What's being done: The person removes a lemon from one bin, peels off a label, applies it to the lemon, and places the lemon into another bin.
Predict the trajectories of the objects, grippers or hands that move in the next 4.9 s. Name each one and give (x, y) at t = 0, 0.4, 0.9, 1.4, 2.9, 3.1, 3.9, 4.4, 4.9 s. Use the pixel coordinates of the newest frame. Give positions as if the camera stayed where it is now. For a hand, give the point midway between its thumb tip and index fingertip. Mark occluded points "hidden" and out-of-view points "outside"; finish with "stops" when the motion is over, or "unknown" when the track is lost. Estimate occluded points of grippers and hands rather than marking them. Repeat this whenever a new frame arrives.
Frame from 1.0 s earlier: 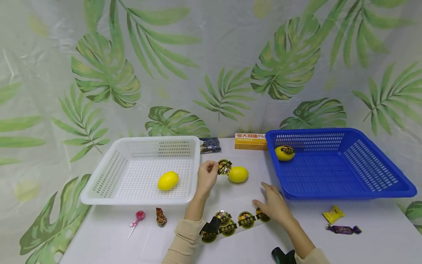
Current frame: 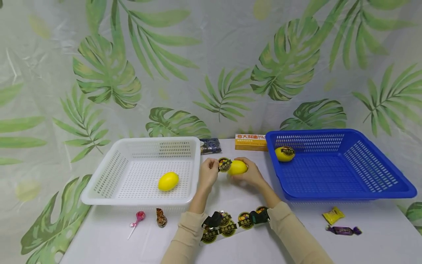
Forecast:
yellow lemon: (237, 168) (238, 153) (236, 152) (233, 152) (232, 154) stops
round black and gold label: (224, 164) (228, 155) (234, 152) (235, 152) (235, 155) (236, 155) (232, 155) (233, 154) (236, 155)
left hand: (221, 162) (224, 151) (231, 147) (231, 144) (233, 150) (231, 150) (229, 150) (237, 156) (238, 159)
right hand: (236, 167) (235, 154) (233, 153) (232, 152) (231, 156) stops

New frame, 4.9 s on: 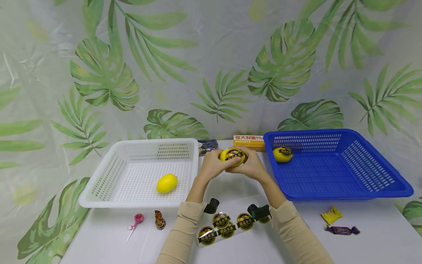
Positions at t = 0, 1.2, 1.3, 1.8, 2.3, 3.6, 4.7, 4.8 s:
yellow lemon: (232, 157) (254, 156) (262, 156) (300, 147) (307, 140) (302, 153) stops
round black and gold label: (234, 155) (258, 154) (266, 155) (304, 145) (311, 137) (305, 151) stops
left hand: (236, 160) (237, 158) (246, 159) (279, 165) (281, 167) (280, 166) (267, 156) (259, 151)
right hand: (231, 159) (253, 157) (260, 157) (298, 148) (306, 142) (306, 155) unknown

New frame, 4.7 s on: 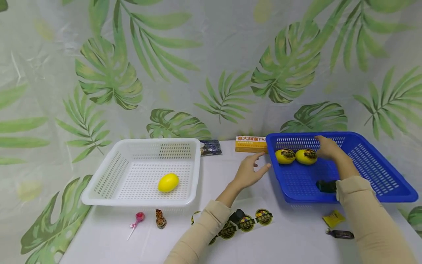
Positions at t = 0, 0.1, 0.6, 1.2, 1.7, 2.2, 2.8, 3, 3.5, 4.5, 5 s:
yellow lemon: (168, 183) (168, 183) (168, 183) (168, 183) (168, 183) (168, 182) (167, 172) (168, 168) (199, 159) (243, 186) (244, 186)
left hand: (269, 158) (261, 152) (220, 145) (172, 156) (171, 166) (177, 177) (176, 170) (178, 165) (207, 159) (248, 186) (248, 185)

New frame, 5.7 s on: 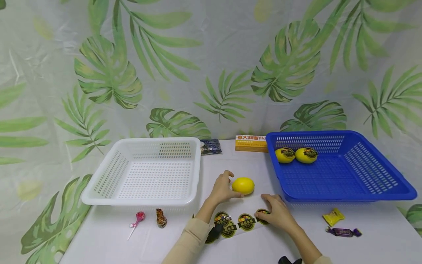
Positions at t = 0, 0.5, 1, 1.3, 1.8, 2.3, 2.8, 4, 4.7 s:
white sheet of round labels: (236, 219) (236, 219) (237, 221) (235, 206) (247, 172) (250, 165) (251, 172) (254, 162) (256, 162)
round black and gold label: (222, 219) (222, 219) (220, 223) (219, 212) (235, 174) (237, 166) (235, 172) (235, 170) (240, 170)
left hand: (242, 186) (243, 209) (237, 207) (236, 190) (217, 159) (225, 158) (237, 169) (233, 166) (237, 167)
right hand: (260, 205) (261, 202) (262, 201) (262, 186) (286, 156) (289, 156) (286, 161) (287, 156) (252, 169)

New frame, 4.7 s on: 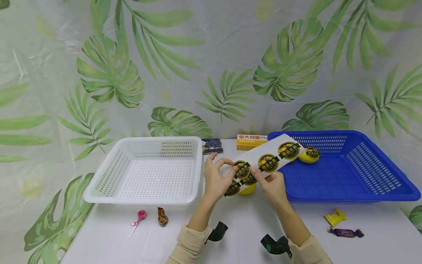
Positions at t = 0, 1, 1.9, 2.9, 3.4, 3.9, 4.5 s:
white sheet of round labels: (258, 162) (256, 173) (258, 173) (251, 209) (260, 218) (253, 221) (248, 217)
round black and gold label: (241, 169) (245, 175) (249, 175) (221, 161) (224, 165) (228, 169) (227, 169)
left hand: (238, 167) (244, 171) (248, 172) (221, 158) (224, 162) (228, 166) (227, 167)
right hand: (253, 169) (254, 169) (255, 168) (256, 213) (257, 221) (246, 232) (251, 229)

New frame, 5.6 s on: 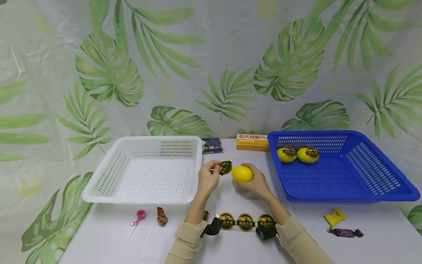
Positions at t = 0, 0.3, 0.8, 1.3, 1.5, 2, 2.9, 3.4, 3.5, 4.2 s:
yellow lemon: (242, 174) (241, 165) (239, 162) (239, 162) (239, 162) (238, 163) (237, 163) (234, 162) (235, 162) (236, 166)
round black and gold label: (225, 168) (227, 162) (227, 159) (235, 161) (236, 161) (238, 161) (234, 163) stops
left hand: (223, 165) (224, 160) (226, 155) (234, 155) (236, 155) (237, 156) (243, 159) (237, 152) (235, 152) (239, 161)
right hand: (241, 172) (239, 163) (238, 160) (237, 162) (236, 162) (238, 162) (237, 162) (234, 162) (234, 162) (234, 166)

